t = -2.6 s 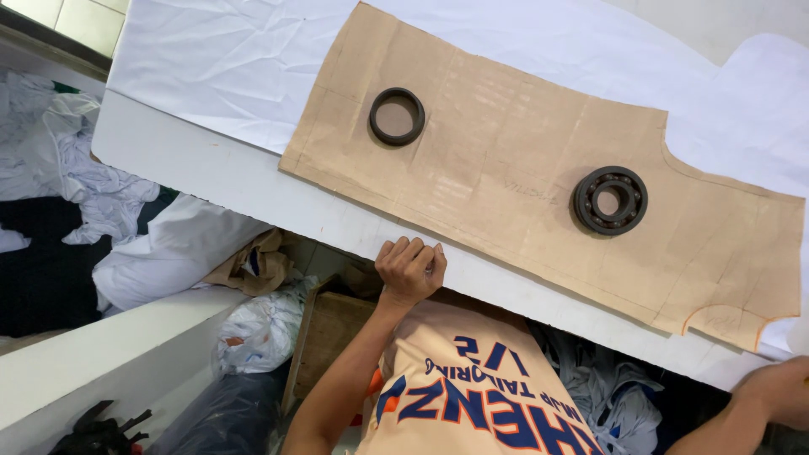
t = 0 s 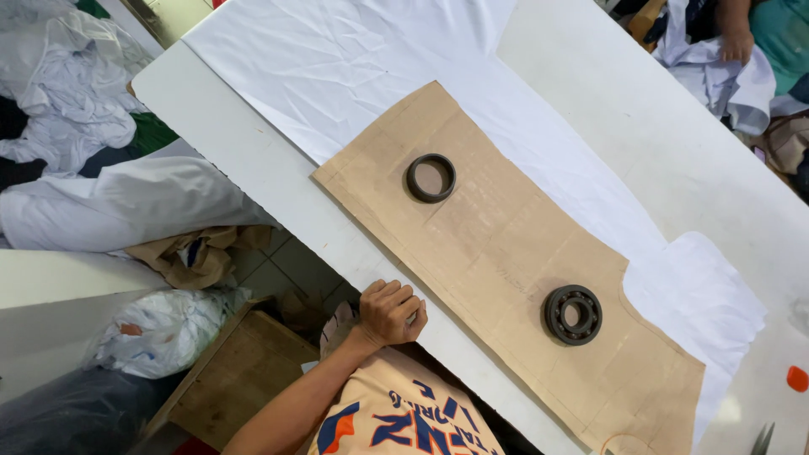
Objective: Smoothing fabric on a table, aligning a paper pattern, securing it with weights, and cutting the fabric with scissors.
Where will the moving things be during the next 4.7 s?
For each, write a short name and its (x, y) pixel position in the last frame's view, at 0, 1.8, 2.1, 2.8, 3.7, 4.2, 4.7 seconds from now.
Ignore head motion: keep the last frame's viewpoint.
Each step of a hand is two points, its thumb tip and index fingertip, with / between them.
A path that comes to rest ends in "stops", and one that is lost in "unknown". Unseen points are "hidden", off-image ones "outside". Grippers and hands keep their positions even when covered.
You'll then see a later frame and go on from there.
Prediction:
yellow ruler: hidden hidden hidden (697, 336) (391, 190) (404, 199) (411, 199)
left hand: (422, 302)/(407, 318) (418, 301)/(407, 316) (417, 300)/(406, 315) (412, 294)/(400, 312) (405, 296)/(399, 313) (424, 294)/(411, 316) (432, 294)/(413, 316)

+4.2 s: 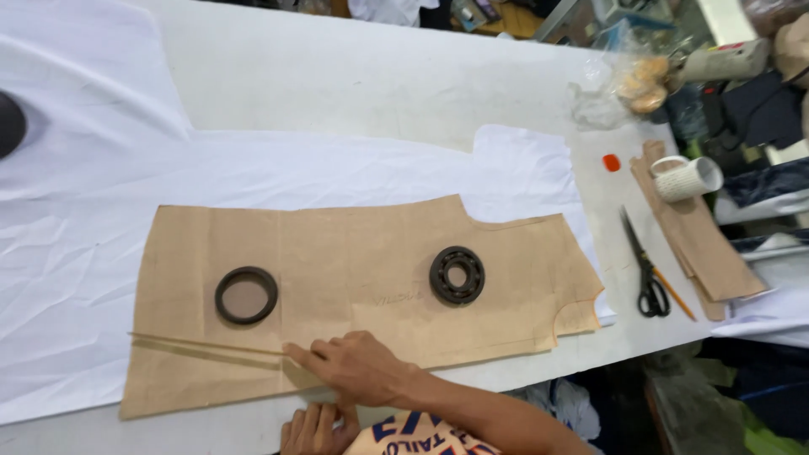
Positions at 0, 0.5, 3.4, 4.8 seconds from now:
yellow ruler: (225, 348) (233, 347) outside (709, 267)
right hand: (324, 369)/(284, 350) (335, 365)/(292, 345) (375, 442)/(410, 409) (662, 321)/(674, 312)

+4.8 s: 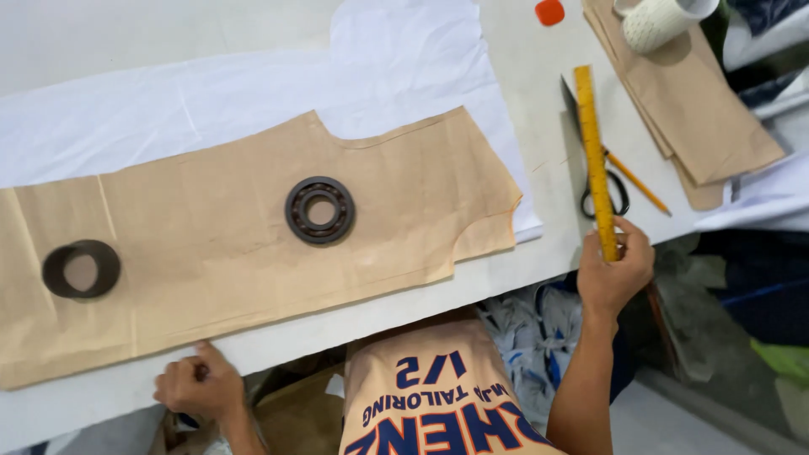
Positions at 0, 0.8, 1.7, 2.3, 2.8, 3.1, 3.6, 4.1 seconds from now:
yellow ruler: (595, 164) (609, 123) stops
black tailor's scissors: (592, 152) (608, 141) (609, 192) (550, 318) (533, 321) (534, 311) (529, 309) (529, 304)
left hand: (194, 348)/(206, 371) (216, 352)/(252, 353) (425, 236)/(421, 222) (508, 230)/(507, 185) (508, 225)/(510, 183) stops
right hand: (597, 233)/(612, 220) (597, 195)/(606, 178) (605, 246)/(621, 204) (555, 386)/(551, 341) (530, 384)/(538, 343) (531, 373)/(538, 334) (527, 367)/(532, 328) (523, 362)/(532, 322)

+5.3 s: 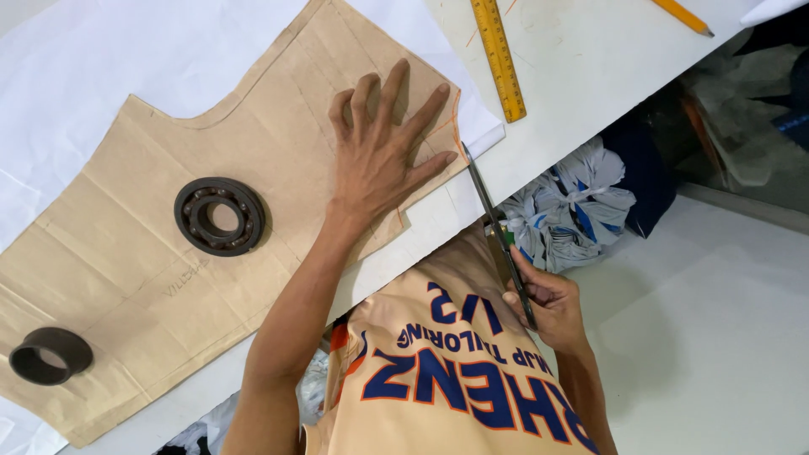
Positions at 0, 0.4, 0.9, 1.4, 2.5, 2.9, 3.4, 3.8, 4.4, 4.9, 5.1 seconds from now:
black tailor's scissors: (499, 234) (490, 226) (485, 224) (476, 221) (466, 202) (461, 202) (462, 189) (459, 184) (458, 177) (455, 170) (456, 169)
left hand: (456, 154)/(443, 88) (457, 152)/(447, 88) (460, 151)/(451, 87) (460, 150)/(451, 87) (455, 137)/(454, 85) (456, 137)/(453, 86) (458, 136)/(457, 86) (456, 137)/(456, 86) (447, 132)/(454, 86) stops
right hand: (503, 295)/(513, 245) (494, 289)/(503, 240) (484, 290)/(496, 242) (470, 286)/(489, 239) (448, 264)/(475, 224) (443, 264)/(470, 222) (437, 247)/(469, 208) (434, 241)/(465, 203) (431, 236)/(461, 197) stops

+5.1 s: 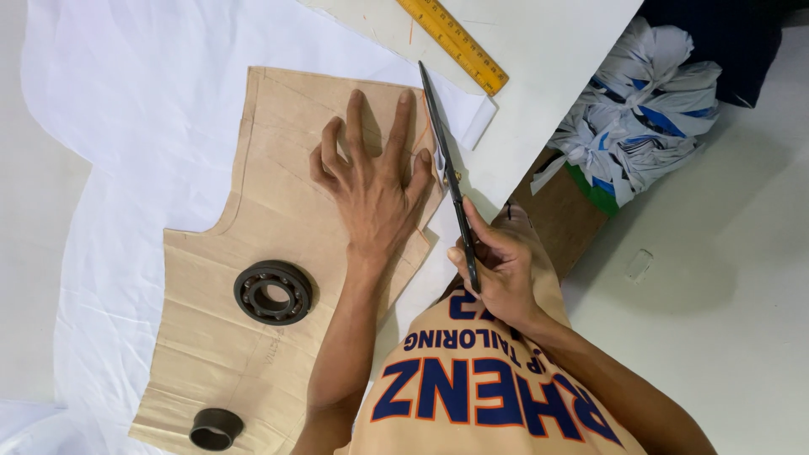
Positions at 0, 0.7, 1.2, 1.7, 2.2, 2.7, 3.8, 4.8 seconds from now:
black tailor's scissors: (453, 178) (535, 158) (543, 120) (522, 97) (520, 96) (518, 92) (493, 87) (470, 79)
left hand: (423, 148)/(407, 98) (401, 139)/(371, 105) (400, 115)/(307, 87) (400, 111)/(311, 84) (392, 116)/(305, 89) (394, 114)/(306, 88) (396, 110)/(306, 86) (397, 109)/(298, 90)
right hand: (448, 253)/(464, 200) (582, 221)/(565, 171) (620, 162)/(575, 124) (591, 143)/(553, 95) (590, 142)/(551, 92) (592, 138)/(551, 89) (565, 132)/(520, 82) (543, 121)/(500, 71)

